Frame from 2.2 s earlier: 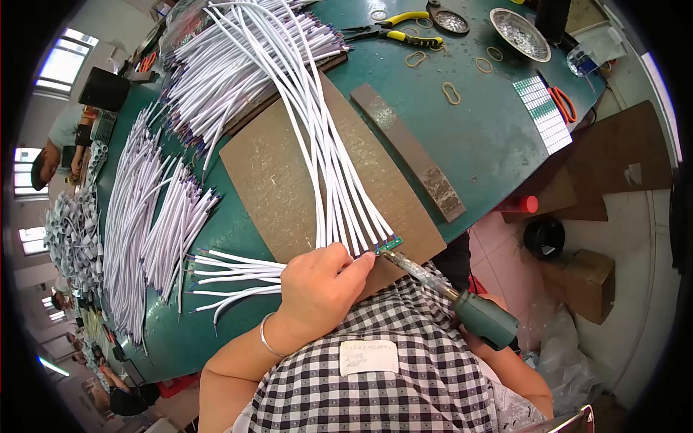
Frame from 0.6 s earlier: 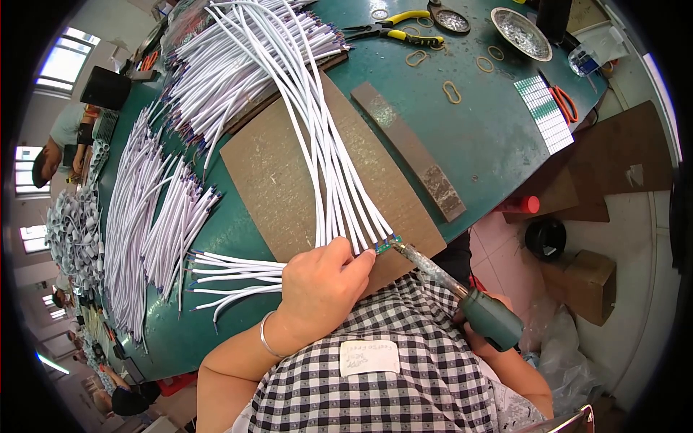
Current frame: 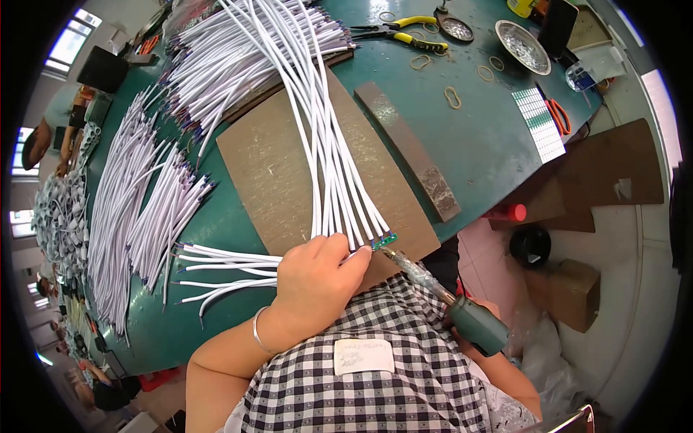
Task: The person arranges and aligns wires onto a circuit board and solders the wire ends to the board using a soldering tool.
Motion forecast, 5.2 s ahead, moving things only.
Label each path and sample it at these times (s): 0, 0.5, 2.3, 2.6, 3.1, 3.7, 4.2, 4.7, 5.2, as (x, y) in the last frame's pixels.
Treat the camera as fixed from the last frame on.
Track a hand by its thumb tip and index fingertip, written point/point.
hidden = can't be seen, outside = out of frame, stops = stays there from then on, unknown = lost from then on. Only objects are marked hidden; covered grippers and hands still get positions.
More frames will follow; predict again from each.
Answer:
green soldering gun: (463, 313) (460, 310) (462, 306) (479, 296) (493, 279) (491, 274) (494, 279) (458, 259) (432, 250)
short white wire: (273, 258) (277, 258) (277, 259) (277, 255) (230, 267) (230, 267) (230, 267) hidden hidden
short white wire: hidden hidden hidden hidden hidden (166, 201) (174, 200) (280, 255) (281, 259)
left hand: (353, 267)/(362, 254) (356, 267)/(366, 255) (357, 266)/(367, 254) (356, 265)/(365, 254) (323, 245)/(328, 232) (192, 188)/(186, 177) (213, 189)/(217, 171) (366, 281)/(375, 268) (367, 287)/(374, 275)
right hand: (444, 331)/(446, 317) (443, 328)/(444, 312) (448, 320)/(448, 310) (454, 319)/(455, 308) (477, 305)/(475, 279) (477, 301)/(472, 278) (475, 302)/(468, 281) (434, 278)/(423, 265) (410, 286)/(407, 257)

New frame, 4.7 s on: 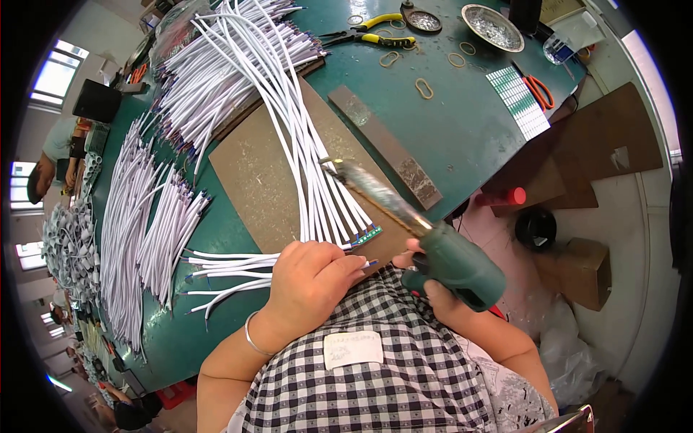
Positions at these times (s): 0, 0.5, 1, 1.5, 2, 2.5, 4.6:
green soldering gun: (442, 245) (416, 238) (463, 269) (464, 297) (460, 297) (457, 295) (467, 295)
left hand: (355, 275)/(360, 261) (356, 281)/(360, 268) (346, 267)/(351, 256) (348, 257)/(355, 247) stops
right hand: (419, 265)/(407, 254) (399, 276)/(392, 248) (445, 291)/(438, 280) (449, 317)/(450, 307) (445, 311)/(445, 301) (442, 307)/(443, 297) (446, 312)/(447, 302)

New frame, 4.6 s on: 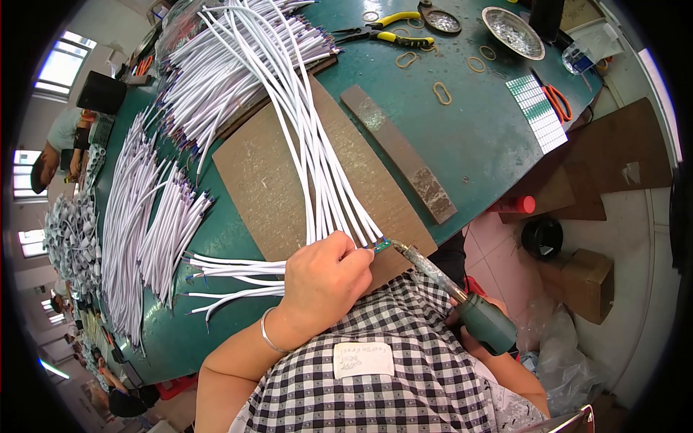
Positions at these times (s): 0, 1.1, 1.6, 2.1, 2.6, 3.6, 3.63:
green soldering gun: (473, 310) (488, 288) (485, 298) (480, 306) (477, 305) (462, 307) (462, 307)
short white wire: hidden (174, 253) (203, 231) (280, 264) stops
left hand: (360, 264)/(364, 259) (207, 213)/(199, 209) (285, 198)/(314, 173) (368, 262)/(374, 244) (371, 265)/(372, 257) (367, 260)/(372, 253) (367, 259)/(373, 252)
right hand: (451, 325)/(452, 315) (474, 304)/(461, 283) (465, 312)/(459, 298) (461, 319)/(459, 317) (458, 320)/(458, 313) (448, 321)/(446, 311) (447, 321)/(446, 311)

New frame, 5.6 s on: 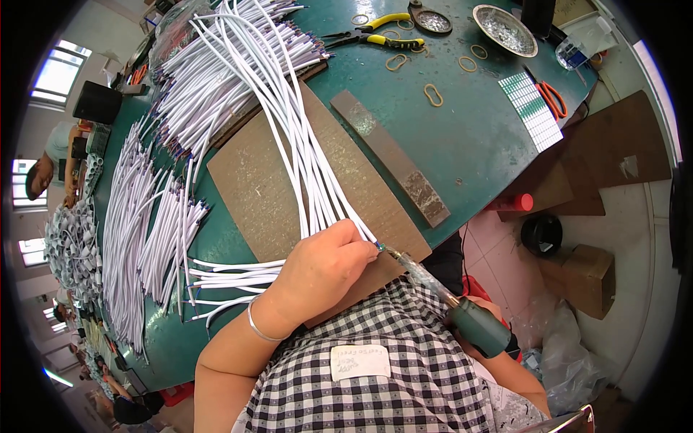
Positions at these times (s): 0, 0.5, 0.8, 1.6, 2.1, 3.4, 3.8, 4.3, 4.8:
green soldering gun: (466, 314) (485, 299) (547, 241) (484, 13) (469, 36) hidden (464, 42) stops
green circuit board strip with attached white wires: (324, 200) (324, 200) (324, 200) (324, 200) (324, 200) (160, 310) (305, 203) (273, 254) (257, 245)
short white wire: hidden (279, 258) (261, 265) (166, 302) (166, 302) hidden hidden hidden hidden
right hand: (448, 326)/(449, 318) (462, 308)/(464, 302) (530, 271)/(525, 235) (505, 19)/(474, 10) (484, 36)/(460, 54) (60, 298)/(43, 199) (394, 152)/(389, 138) (364, 172)/(361, 191) (400, 182)/(406, 130)

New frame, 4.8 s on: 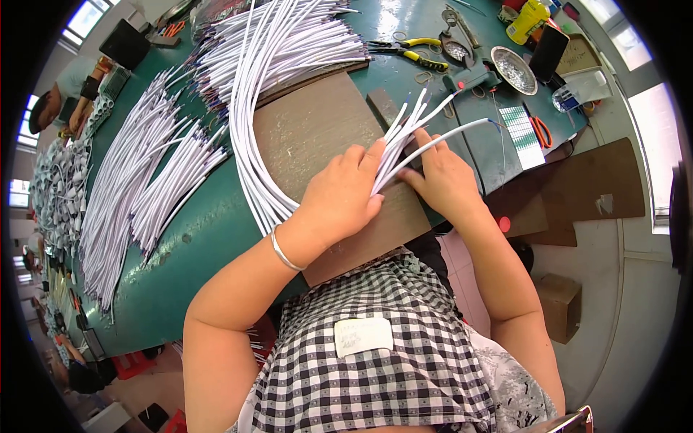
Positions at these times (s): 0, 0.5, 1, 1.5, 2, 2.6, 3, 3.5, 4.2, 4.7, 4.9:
green soldering gun: (479, 74) (479, 74) (479, 74) (479, 74) (479, 74) (497, 64) (565, 97) (605, 182) (433, 277) (426, 279) (425, 279)
green circuit board strip with attached white wires: (271, 204) (270, 199) (279, 204) (278, 215) (278, 209) (284, 217) stops
flat brown metal bar: (406, 141) (477, 223) (356, 107) (343, 113) stops
short white wire: hidden hidden hidden hidden hidden hidden (186, 198) (198, 271) (223, 293) stops
left hand: (376, 199)/(378, 144) (382, 203)/(387, 154) (320, 246)/(324, 203) (337, 243)/(348, 206) (353, 274)/(358, 229) outside (226, 130)/(222, 124) (260, 255)/(263, 247) (281, 272)/(280, 263) stops
right hand: (407, 172)/(420, 132) (476, 251)/(489, 208) (390, 120)/(370, 100) (375, 174)/(355, 145) (434, 140)/(433, 108) (491, 56)/(489, 60) (542, 119)/(547, 111) (573, 202)/(576, 185) (418, 303)/(418, 277) (413, 303)/(410, 283) (411, 303)/(408, 286)

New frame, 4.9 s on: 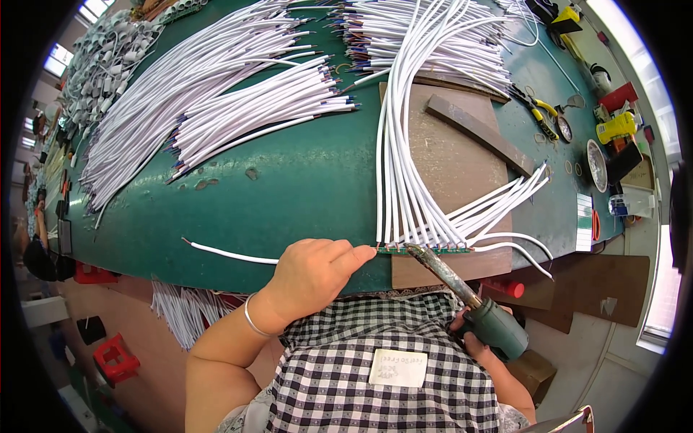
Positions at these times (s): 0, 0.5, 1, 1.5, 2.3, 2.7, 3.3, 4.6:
green soldering gun: (486, 315) (498, 303) (490, 274) (421, 245) (429, 237) (498, 249) (488, 222) (468, 321)
short white wire: (273, 261) (267, 248) (279, 266) (302, 278) (285, 272) (267, 250) (269, 245) (277, 245)
left hand: (348, 262)/(364, 252) (355, 258)/(354, 254) (364, 277)/(362, 270) (384, 305)/(388, 298) (370, 293)/(369, 283) (350, 257)/(350, 249) (353, 254)/(353, 247) (364, 257)/(364, 248)
right hand: (458, 334)/(460, 317) (461, 321)/(468, 300) (442, 310)/(444, 290) (398, 300)/(400, 285) (397, 297)/(400, 278) (446, 296)/(450, 268) (448, 274)/(456, 236) (451, 331)/(454, 315)

